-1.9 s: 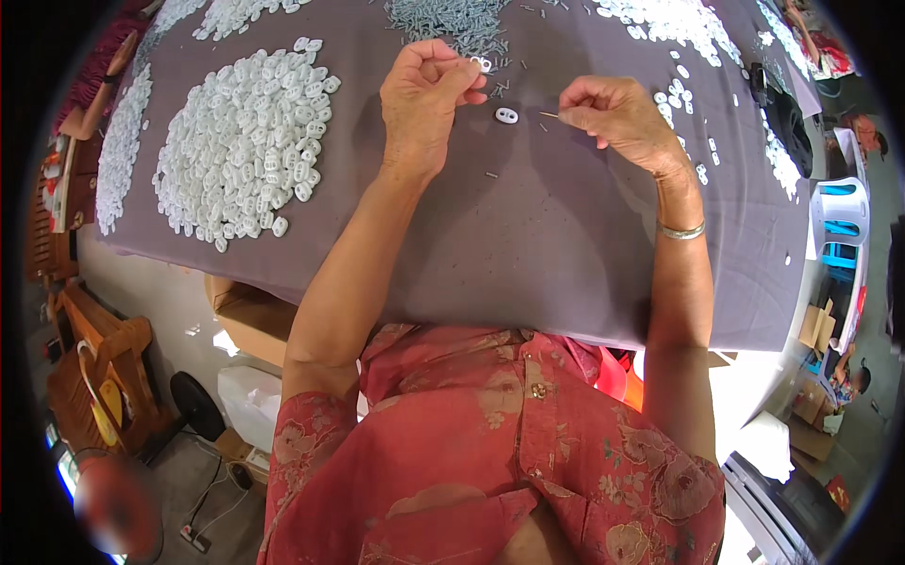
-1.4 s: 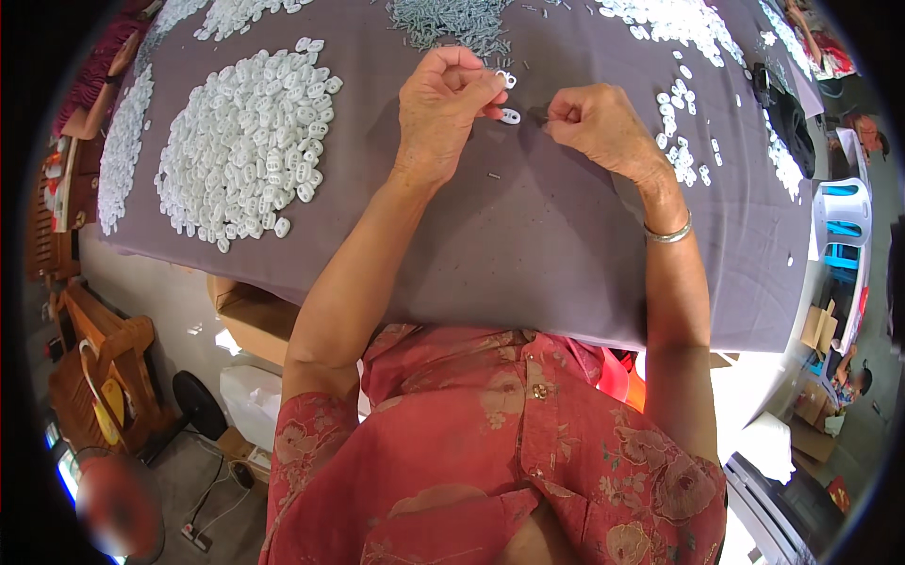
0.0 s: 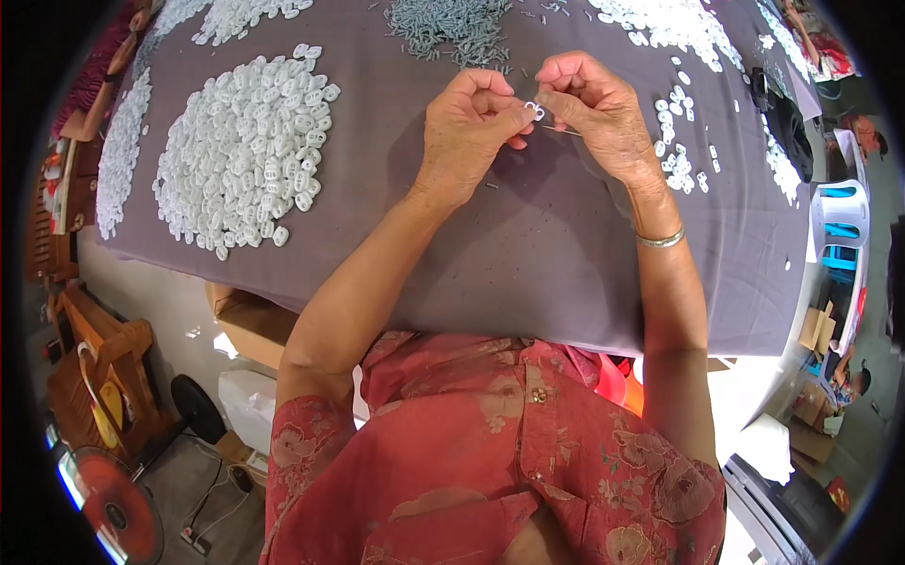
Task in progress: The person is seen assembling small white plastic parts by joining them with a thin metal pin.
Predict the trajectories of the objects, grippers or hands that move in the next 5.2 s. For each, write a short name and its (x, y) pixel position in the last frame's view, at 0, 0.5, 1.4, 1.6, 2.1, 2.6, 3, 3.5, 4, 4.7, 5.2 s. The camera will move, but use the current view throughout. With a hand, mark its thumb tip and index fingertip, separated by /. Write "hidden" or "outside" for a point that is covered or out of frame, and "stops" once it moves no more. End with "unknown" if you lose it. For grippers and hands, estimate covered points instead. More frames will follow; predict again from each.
white plastic two-ring insert: (533, 110) (533, 110) (521, 109) (523, 108) (524, 110) (531, 105) (533, 106) (475, 60) (473, 60) (525, 99) (529, 102)
white oval two-hole plastic shell: (506, 124) (506, 124) (506, 124) (506, 124) (506, 124) (506, 124) (506, 124) (506, 124) (504, 125) (564, 82) (554, 79)
left hand: (528, 110)/(509, 90) (527, 109)/(510, 91) (517, 109)/(498, 95) (518, 107)/(498, 95) (520, 107)/(497, 95) (524, 104)/(505, 89) (525, 104)/(505, 88) (466, 63)/(444, 52) (465, 64)/(442, 51) (519, 100)/(499, 84) (524, 105)/(504, 88)
right hand: (545, 92)/(541, 78) (544, 94)/(537, 79) (537, 96)/(531, 95) (537, 95)/(532, 95) (541, 97)/(536, 97) (555, 86)/(537, 86) (567, 78)/(535, 83) (548, 90)/(540, 90) (515, 125)/(518, 119) (572, 79)/(565, 72) (565, 76)/(558, 74)

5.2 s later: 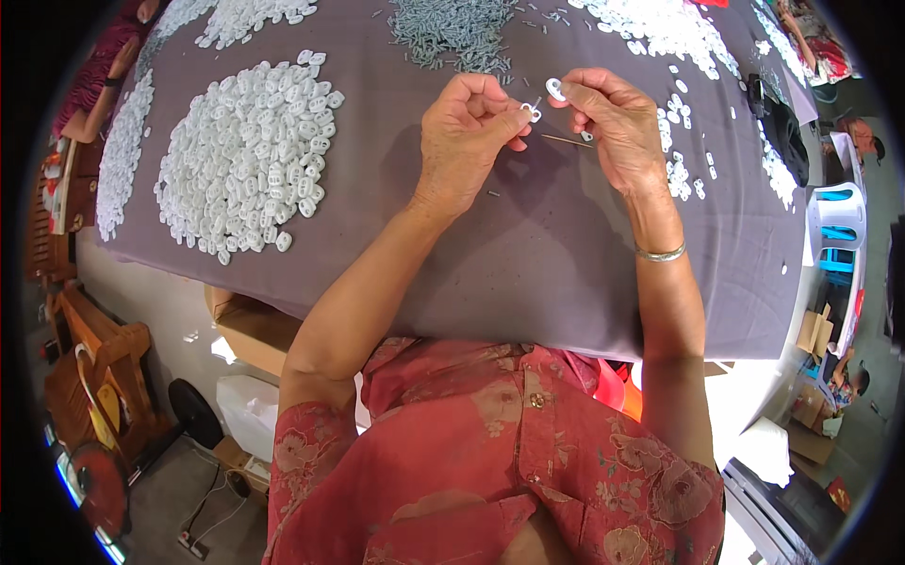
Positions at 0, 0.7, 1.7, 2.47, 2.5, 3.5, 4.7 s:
white oval two-hole plastic shell: (556, 89) (547, 90) (538, 99) (527, 109) (527, 109) (528, 112) (527, 122)
right hand: (566, 86)/(559, 83) (560, 86)/(555, 86) (551, 96)/(549, 93) (541, 109)/(540, 109) (541, 110)/(540, 110) (527, 129)/(531, 105) (525, 133)/(532, 106)

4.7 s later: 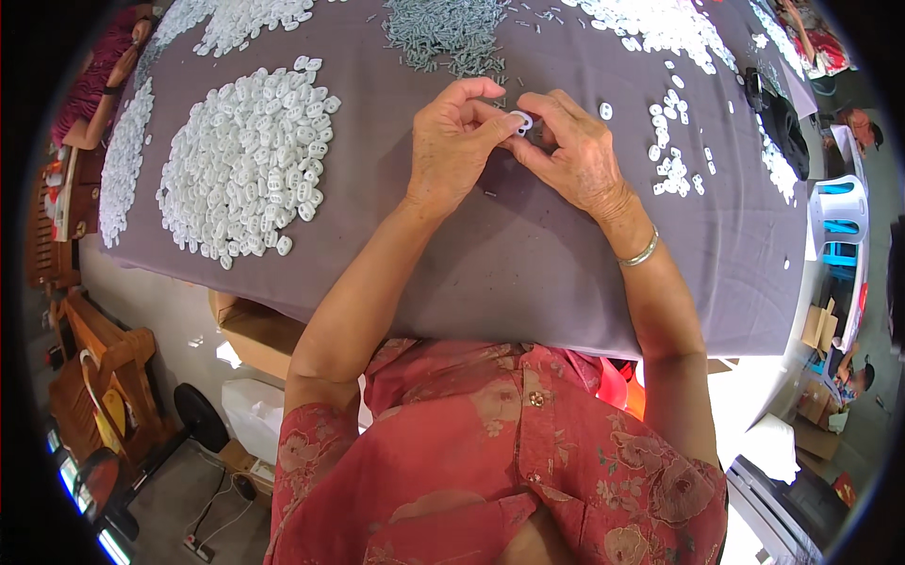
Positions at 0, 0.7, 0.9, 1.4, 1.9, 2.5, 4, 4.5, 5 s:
white plastic two-ring insert: (518, 127) (524, 144) (524, 147) (519, 161) (516, 147) (361, 149) hidden hidden hidden
white oval two-hole plastic shell: (522, 121) (528, 143) (527, 147) (522, 160) (519, 145) (364, 146) hidden hidden hidden
left hand: (517, 119)/(506, 95) (519, 132)/(526, 107) (519, 136)/(530, 107) (515, 148)/(530, 117) (512, 135)/(513, 99) (353, 145)/(354, 141) (483, 128)/(486, 120) stops
right hand: (521, 133)/(527, 106) (516, 151)/(543, 146) (515, 153)/(542, 151) (515, 162)/(540, 167) (500, 168)/(537, 154) (509, 162)/(543, 166) (668, 110)/(668, 120) (618, 110)/(619, 101) (624, 123)/(613, 107)

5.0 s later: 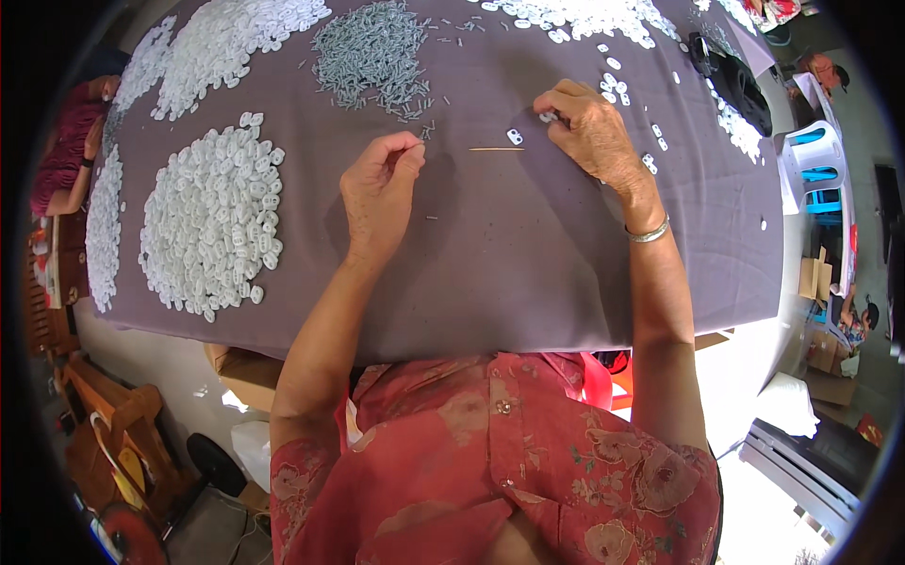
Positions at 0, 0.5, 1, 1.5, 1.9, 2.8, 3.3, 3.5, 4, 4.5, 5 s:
white plastic two-ring insert: (515, 137) (509, 139) (472, 144) (429, 153) (423, 148) (408, 141) (422, 149) (435, 153) stops
small grey metal spring: (431, 218) (431, 218) (431, 218) (431, 218) (431, 218) hidden hidden hidden (433, 140) (431, 140) hidden
left hand: (419, 151)/(420, 145) (418, 153)/(419, 147) (426, 144)/(422, 129) (425, 151)/(414, 119) (419, 148)/(407, 119) (410, 142)/(398, 113) (424, 149)/(406, 117) (437, 153)/(418, 119) stops
right hand: (560, 118)/(545, 105) (522, 133)/(526, 127) (496, 127)/(502, 123) (432, 135)/(431, 136) (444, 126)/(438, 132) (437, 204)/(439, 193) (468, 165)/(466, 167) (457, 126)/(451, 126) (444, 129)/(437, 132) (443, 131)/(438, 134) (444, 139)/(441, 139)

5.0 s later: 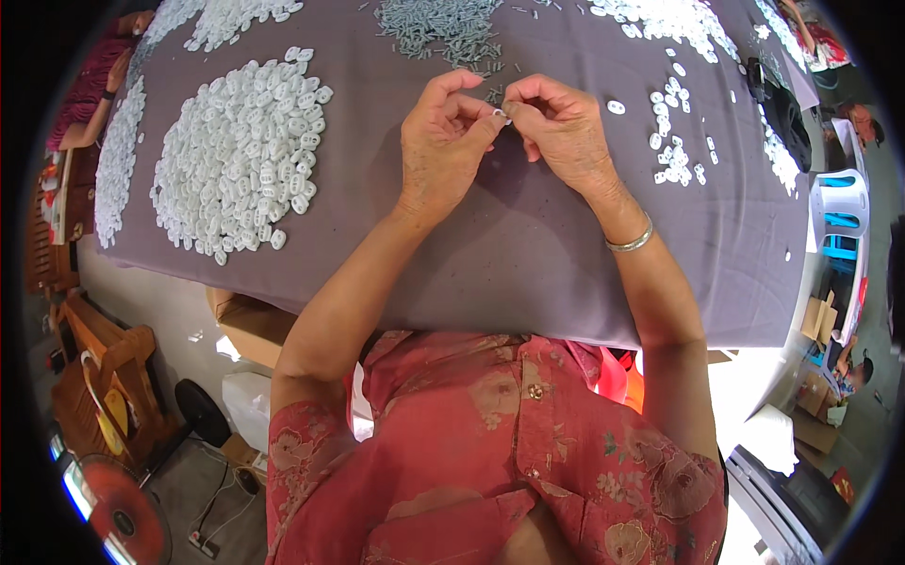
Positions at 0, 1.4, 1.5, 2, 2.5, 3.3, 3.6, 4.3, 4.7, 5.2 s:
white oval two-hole plastic shell: (615, 106) hidden hidden (600, 87) (587, 105) (522, 94) (520, 99) (511, 111) (509, 112) (507, 119)
left hand: (501, 118)/(480, 81) (499, 121)/(492, 102) (502, 122)/(493, 103) (499, 113)/(487, 90) (500, 115)/(491, 92) (505, 120)/(495, 94) unknown
right hand: (511, 106)/(507, 105) (617, 116)/(614, 110) (614, 116)/(612, 110) (603, 93)/(601, 86) (590, 106)/(593, 98) (531, 89)/(522, 88) (528, 94)/(522, 94) (524, 110)/(518, 112) (520, 112)/(517, 116) (518, 119)/(515, 121)

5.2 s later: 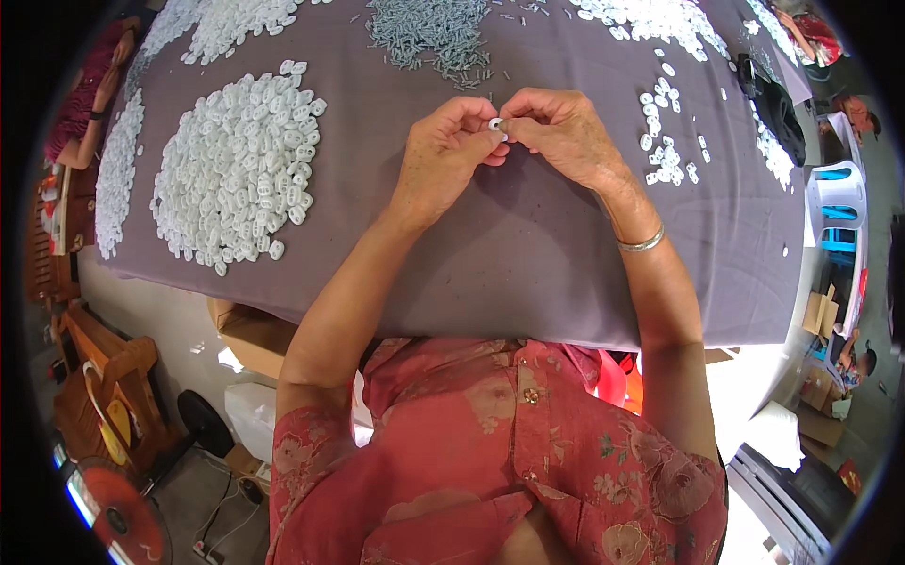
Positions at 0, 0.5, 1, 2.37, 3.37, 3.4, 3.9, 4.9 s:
left hand: (497, 130)/(500, 115) (488, 122)/(486, 106) (492, 129)/(487, 113) (490, 139)/(481, 99) (488, 143)/(477, 100) (488, 143)/(478, 99) (494, 143)/(489, 101) (498, 134)/(500, 109)
right hand: (510, 126)/(508, 128) (509, 134)/(505, 112) (498, 144)/(501, 117) (485, 159)/(500, 132) (487, 160)/(519, 141) (488, 159)/(520, 141) (494, 153)/(524, 140) (531, 141)/(534, 146)

